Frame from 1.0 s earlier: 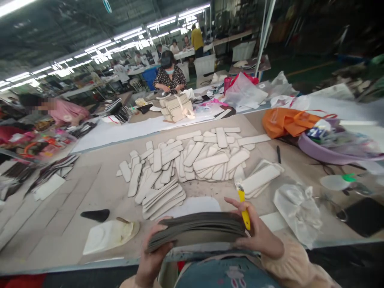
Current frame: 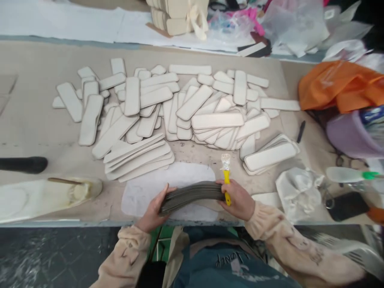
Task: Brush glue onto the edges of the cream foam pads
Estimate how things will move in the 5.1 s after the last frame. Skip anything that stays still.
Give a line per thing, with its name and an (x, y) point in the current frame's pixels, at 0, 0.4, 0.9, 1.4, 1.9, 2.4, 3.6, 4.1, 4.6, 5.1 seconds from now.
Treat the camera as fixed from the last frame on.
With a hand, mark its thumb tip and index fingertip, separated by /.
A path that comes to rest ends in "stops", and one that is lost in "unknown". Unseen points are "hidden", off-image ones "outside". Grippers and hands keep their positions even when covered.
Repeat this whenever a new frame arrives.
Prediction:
yellow-handled glue brush: (227, 181) (227, 194) (230, 194) (233, 181) (230, 175) (241, 195) (50, 206) (63, 214) (60, 210) (183, 215)
single beige panel: hidden hidden hidden (193, 202) (191, 193) stops
left hand: (173, 207)/(170, 186) (172, 218)/(169, 189) (177, 209)/(172, 190) (177, 199)/(168, 187) (173, 188)/(160, 184) (151, 218)/(147, 206) unknown
right hand: (222, 201)/(222, 195) (225, 210)/(220, 208) (227, 209)/(225, 207) (221, 199)/(226, 191) (217, 188)/(221, 179) (231, 217)/(231, 207) (41, 212)/(56, 213) (66, 223)/(60, 223) (66, 229)/(60, 226) (188, 223)/(182, 217)

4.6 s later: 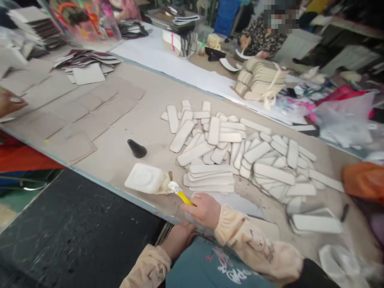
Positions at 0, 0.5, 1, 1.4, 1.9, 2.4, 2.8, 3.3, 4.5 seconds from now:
yellow-handled glue brush: (184, 197) (275, 242) (261, 235) (297, 252) (267, 244) (293, 254) (305, 258) (268, 248) (276, 254)
right hand: (189, 212)/(182, 208) (282, 250)/(271, 243) (265, 238)/(255, 234) (299, 252)/(289, 247) (271, 248)/(260, 241) (292, 252)/(282, 247) (304, 261)/(296, 251) (268, 253)/(262, 244) (277, 257)/(270, 248)

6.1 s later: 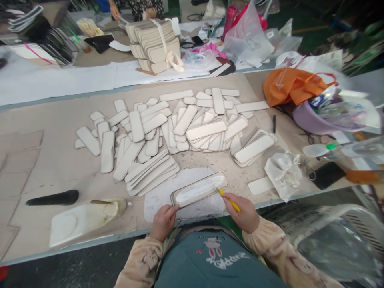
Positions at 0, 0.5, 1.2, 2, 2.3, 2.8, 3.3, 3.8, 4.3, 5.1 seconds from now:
yellow-handled glue brush: (228, 199) (232, 186) (216, 187) (239, 173) (253, 192) (232, 174) (230, 173) (228, 173) (231, 170) (230, 170)
cream foam pad: (146, 166) (146, 166) (141, 165) (194, 206) (207, 212) (199, 190) stops
left hand: (175, 211)/(179, 207) (145, 192)/(144, 186) (131, 175)/(134, 178) (159, 216)/(164, 220) (183, 216)/(183, 212) (181, 199)/(176, 197) (177, 198)/(170, 193) (175, 203)/(168, 196) (177, 202)/(172, 194) (178, 202)/(174, 194)
right hand: (228, 201)/(222, 196) (231, 199)/(229, 186) (216, 198)/(213, 188) (231, 187)/(234, 182) (239, 199)/(248, 198) (224, 181)/(227, 180) (222, 180)/(225, 179) (220, 181)/(224, 179) (221, 179)/(226, 175) (223, 178)/(226, 175)

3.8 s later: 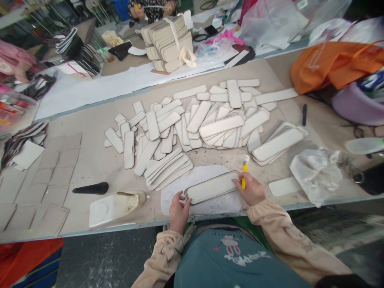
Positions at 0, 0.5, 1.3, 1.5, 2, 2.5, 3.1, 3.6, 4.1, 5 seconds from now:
yellow-handled glue brush: (245, 172) (248, 168) (247, 169) (247, 168) (244, 169) (275, 150) (380, 108) outside outside outside
cream foam pad: (212, 187) (212, 187) (212, 187) (212, 187) (212, 187) (221, 185) (242, 177) (256, 183) (265, 199) (272, 203)
single beige panel: (212, 189) (212, 189) (212, 189) (212, 189) (212, 188) (223, 187) (256, 190) (275, 200) (293, 222) (309, 228)
left hand: (189, 199)/(182, 192) (190, 198)/(186, 190) (192, 198)/(187, 190) (192, 198)/(187, 190) (191, 198)/(188, 192) (196, 203)/(196, 192) (204, 188)/(224, 185) (229, 217)/(234, 197) (244, 218)/(254, 210) (278, 223)/(277, 214)
right hand: (235, 179)/(240, 178) (237, 178)/(242, 174) (238, 177)/(242, 174) (238, 177)/(242, 174) (238, 176)/(242, 172) (257, 163)/(273, 153) (339, 141)/(367, 109) (344, 147)/(370, 117) (383, 146)/outside outside

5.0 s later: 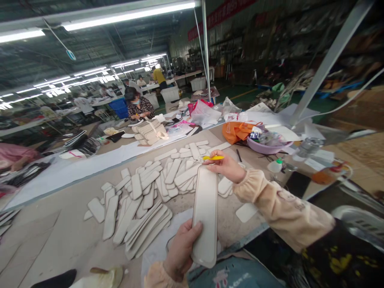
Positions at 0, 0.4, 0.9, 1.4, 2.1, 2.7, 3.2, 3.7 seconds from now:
yellow-handled glue brush: (212, 158) (214, 161) (214, 163) (213, 162) (217, 162) (219, 160) (219, 162) (214, 162)
cream foam pad: (205, 215) (206, 212) (209, 209) (209, 211) (211, 212) (215, 212) (215, 211) (212, 212)
single beige panel: (206, 216) (207, 213) (209, 209) (209, 211) (212, 212) (216, 211) (216, 211) (212, 212)
left hand: (202, 223)/(209, 222) (203, 220)/(211, 220) (201, 217)/(211, 214) (207, 220)/(213, 216) (207, 217)/(216, 214) (216, 216)/(220, 212) (216, 215)/(221, 212) (209, 210)/(214, 209)

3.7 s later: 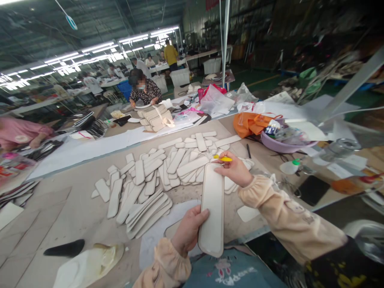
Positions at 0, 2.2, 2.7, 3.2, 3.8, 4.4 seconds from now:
yellow-handled glue brush: (221, 158) hidden hidden (214, 206) (178, 236) (198, 222)
cream foam pad: (212, 209) hidden (91, 209) stops
single beige panel: (212, 210) hidden (91, 210) stops

